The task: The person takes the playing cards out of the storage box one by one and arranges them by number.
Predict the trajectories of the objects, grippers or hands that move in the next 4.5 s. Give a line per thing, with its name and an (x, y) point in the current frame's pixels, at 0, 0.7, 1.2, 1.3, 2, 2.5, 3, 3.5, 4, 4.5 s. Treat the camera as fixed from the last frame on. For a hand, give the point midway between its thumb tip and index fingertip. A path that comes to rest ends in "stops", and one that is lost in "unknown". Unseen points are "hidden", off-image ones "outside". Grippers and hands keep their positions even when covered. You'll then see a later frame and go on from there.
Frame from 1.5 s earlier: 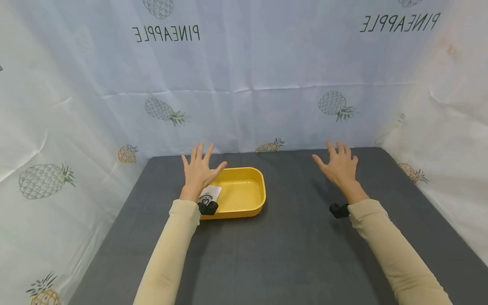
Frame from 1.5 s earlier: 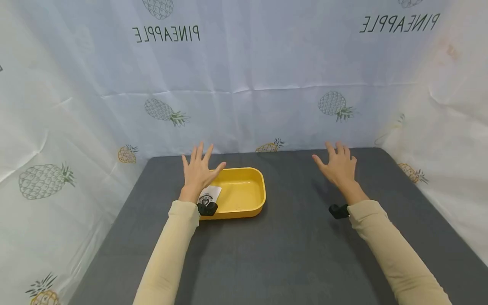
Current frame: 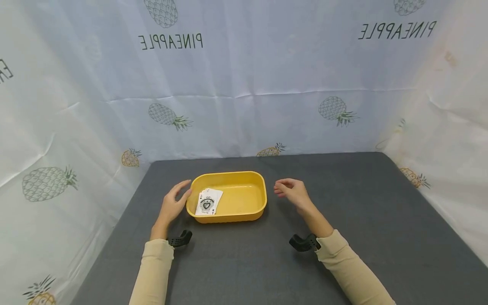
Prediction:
ace of spades playing card: (207, 203) (207, 203) (207, 203) (207, 203) (207, 203) (207, 203) (213, 203) (216, 196) (229, 186) (251, 167)
right hand: (276, 184) (242, 192) (227, 198) (224, 199) (215, 205) (212, 207) (220, 203) (222, 197) (237, 185) (259, 168)

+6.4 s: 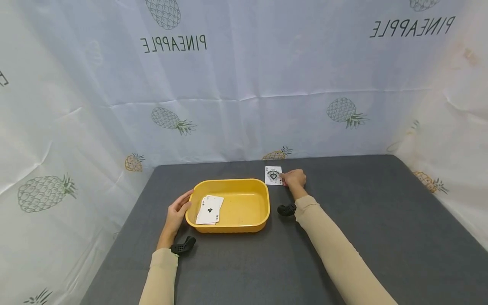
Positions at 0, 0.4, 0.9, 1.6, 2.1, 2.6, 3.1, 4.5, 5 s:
ace of clubs playing card: (210, 210) (210, 210) (210, 210) (210, 210) (210, 210) (196, 211) (201, 210) (224, 191) (247, 180)
left hand: (189, 197) (187, 197) (183, 197) (180, 202) stops
right hand: (282, 177) (270, 174) (238, 190) (214, 213) (205, 217) (205, 217) (209, 216) (234, 194) (257, 184)

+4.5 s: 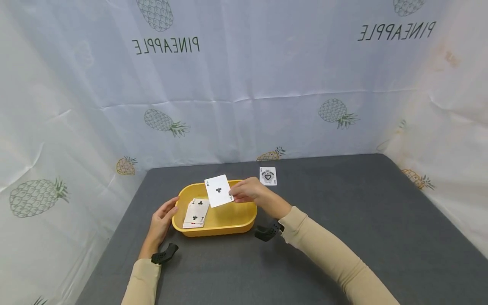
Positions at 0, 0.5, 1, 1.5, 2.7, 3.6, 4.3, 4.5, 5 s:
ace of clubs playing card: (219, 191) (242, 180) (261, 174) (280, 174) (292, 176) stops
right hand: (229, 195) (252, 184) (271, 178) (290, 178) (303, 180) (300, 181) (274, 187) (267, 190) (251, 197)

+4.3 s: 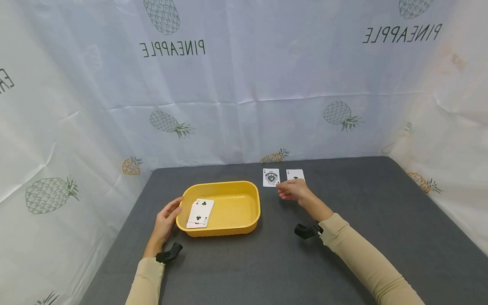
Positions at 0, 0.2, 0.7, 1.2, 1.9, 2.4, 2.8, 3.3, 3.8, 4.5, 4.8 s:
right hand: (277, 188) (271, 191) (254, 198) (236, 203) (219, 208) (213, 210) (213, 208) (208, 207) (205, 212) (210, 209) (209, 209)

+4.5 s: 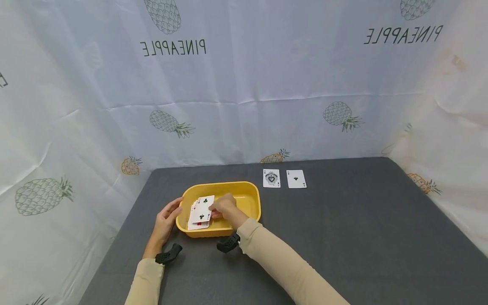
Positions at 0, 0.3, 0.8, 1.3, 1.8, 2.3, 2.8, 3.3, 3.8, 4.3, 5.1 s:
two of clubs playing card: (203, 209) (203, 208) (205, 207) (221, 205) (246, 199) (267, 193) (276, 198) (273, 204) stops
right hand: (210, 210) (209, 209) (211, 208) (228, 204) (254, 199) (277, 194) (284, 199) (281, 205) (282, 205) (283, 206) (265, 197)

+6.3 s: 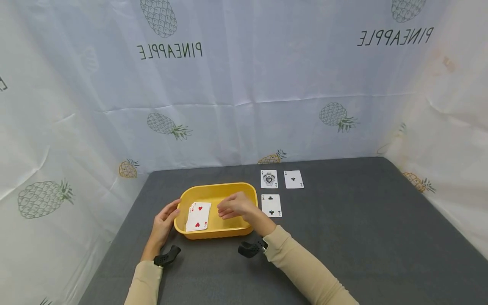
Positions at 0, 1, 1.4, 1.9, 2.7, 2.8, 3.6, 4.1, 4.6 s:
two of hearts playing card: (199, 216) (199, 216) (197, 216) (196, 215) (195, 210) (195, 209) (210, 201) (225, 198) (250, 196)
right hand: (216, 210) (210, 216) (207, 217) (201, 218) (200, 214) (201, 212) (217, 205) (233, 201) (260, 200)

